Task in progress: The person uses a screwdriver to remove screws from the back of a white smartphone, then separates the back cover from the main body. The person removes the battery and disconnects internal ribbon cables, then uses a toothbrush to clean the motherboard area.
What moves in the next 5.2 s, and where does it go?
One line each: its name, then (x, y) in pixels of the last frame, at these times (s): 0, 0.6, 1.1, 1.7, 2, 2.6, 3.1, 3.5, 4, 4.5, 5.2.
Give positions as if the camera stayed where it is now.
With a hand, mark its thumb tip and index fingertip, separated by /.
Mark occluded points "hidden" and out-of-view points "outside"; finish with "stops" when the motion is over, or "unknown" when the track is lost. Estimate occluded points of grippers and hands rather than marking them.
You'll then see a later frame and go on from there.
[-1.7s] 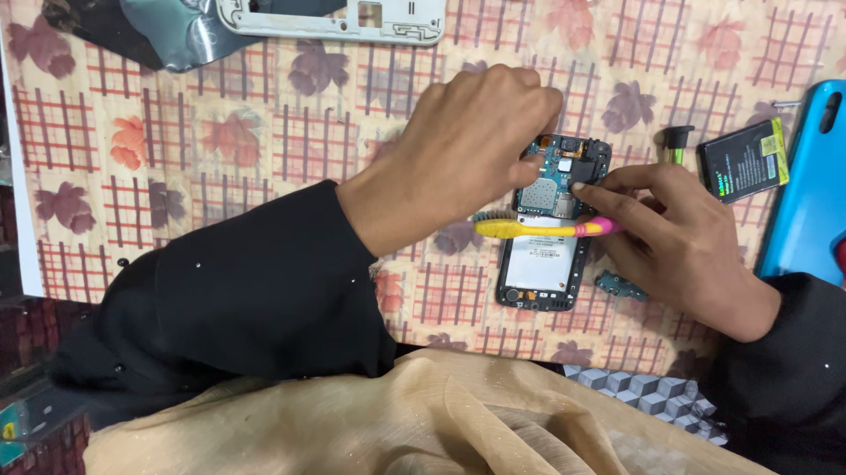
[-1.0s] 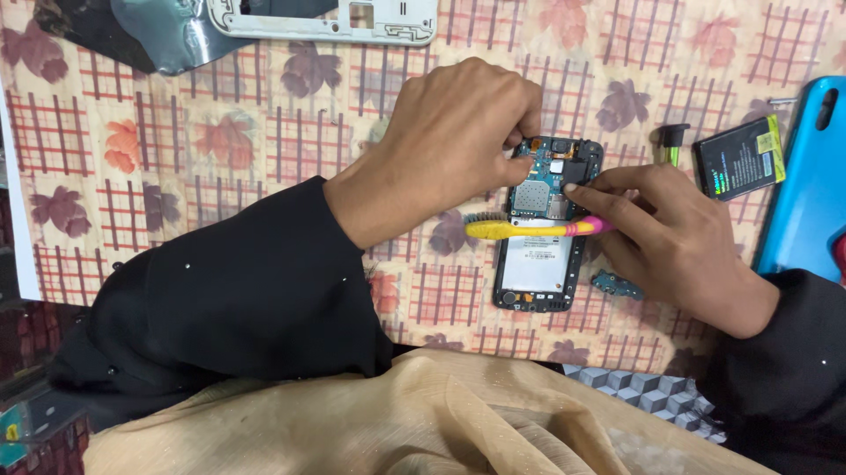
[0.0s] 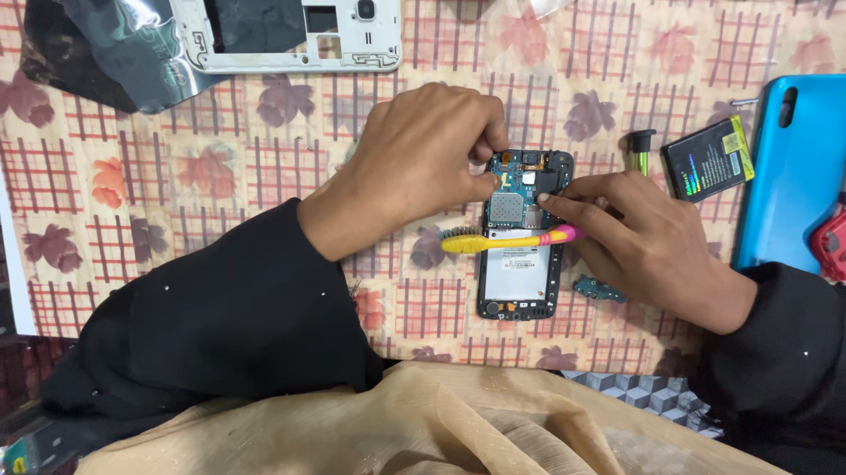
yellow and pink toothbrush: (545, 239) (538, 241) (539, 237) (530, 243) (529, 247) (760, 58) (707, 45) stops
left hand: (486, 180)/(487, 151) (487, 178)/(486, 152) (483, 172)/(484, 150) (484, 170)/(485, 149) (492, 167)/(488, 148) (487, 176)/(485, 156) (487, 166)/(497, 131) (462, 165)/(472, 163) (483, 165)/(486, 156) (507, 183)/(496, 152) (499, 177)/(494, 132)
right hand: (577, 229)/(547, 201) (576, 229)/(546, 201) (568, 232)/(546, 198) (565, 235)/(545, 198) (569, 225)/(550, 199) (753, 76)/(752, 79) (709, 91)/(704, 93) (705, 86)/(707, 90) (695, 97)/(741, 72) (570, 245)/(565, 213) (664, 198)/(658, 169)

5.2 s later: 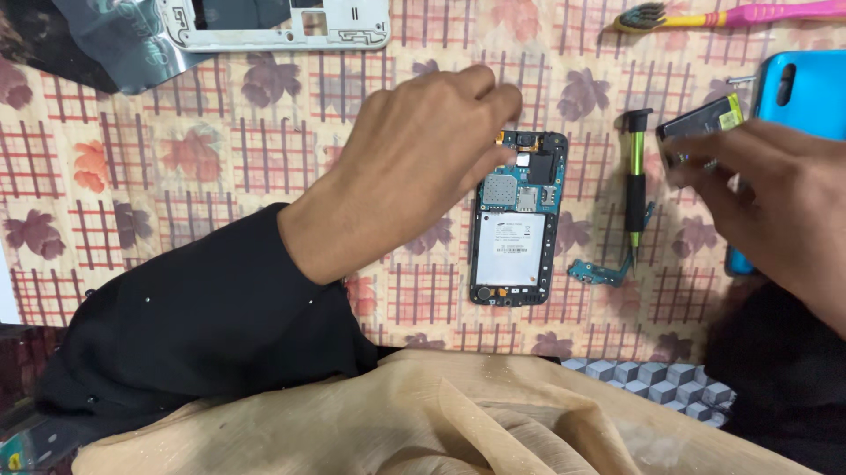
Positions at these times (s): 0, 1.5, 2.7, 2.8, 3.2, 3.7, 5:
small blue circuit board with flex strip: (603, 274) (533, 317) (518, 301) (517, 302) (509, 301) (504, 303) (518, 300)
left hand: (497, 167)/(491, 120) (485, 240)/(514, 121) (486, 238)/(518, 124) (485, 239)/(518, 124) (501, 277)/(522, 135) (495, 288)/(520, 147) (506, 272)/(519, 145)
right hand: (667, 188)/(660, 157) (568, 322)/(541, 316) (540, 309)/(525, 293) (546, 304)/(526, 288) (551, 302)/(524, 285) (546, 306)/(525, 290) (535, 287)/(538, 261)

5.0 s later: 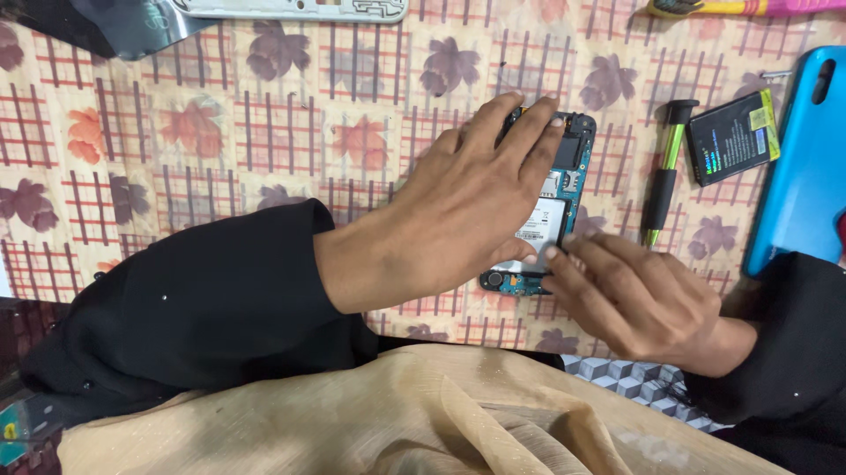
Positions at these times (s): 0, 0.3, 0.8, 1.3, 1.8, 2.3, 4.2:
green and black screwdriver: (665, 181) (665, 181) (665, 181) (676, 193) (746, 173) (758, 190) (663, 194)
left hand: (522, 257)/(546, 124) (526, 234)/(547, 107) (484, 160)/(483, 31) (343, 65)/(346, 82) (419, 68)/(413, 84) (524, 133)/(535, 127) unknown
right hand: (550, 273)/(556, 247) (585, 248)/(573, 217) (657, 205)/(639, 183) (664, 189)/(719, 122) (760, 180)/(757, 175) (687, 201)/(725, 177) (657, 159)/(673, 117)

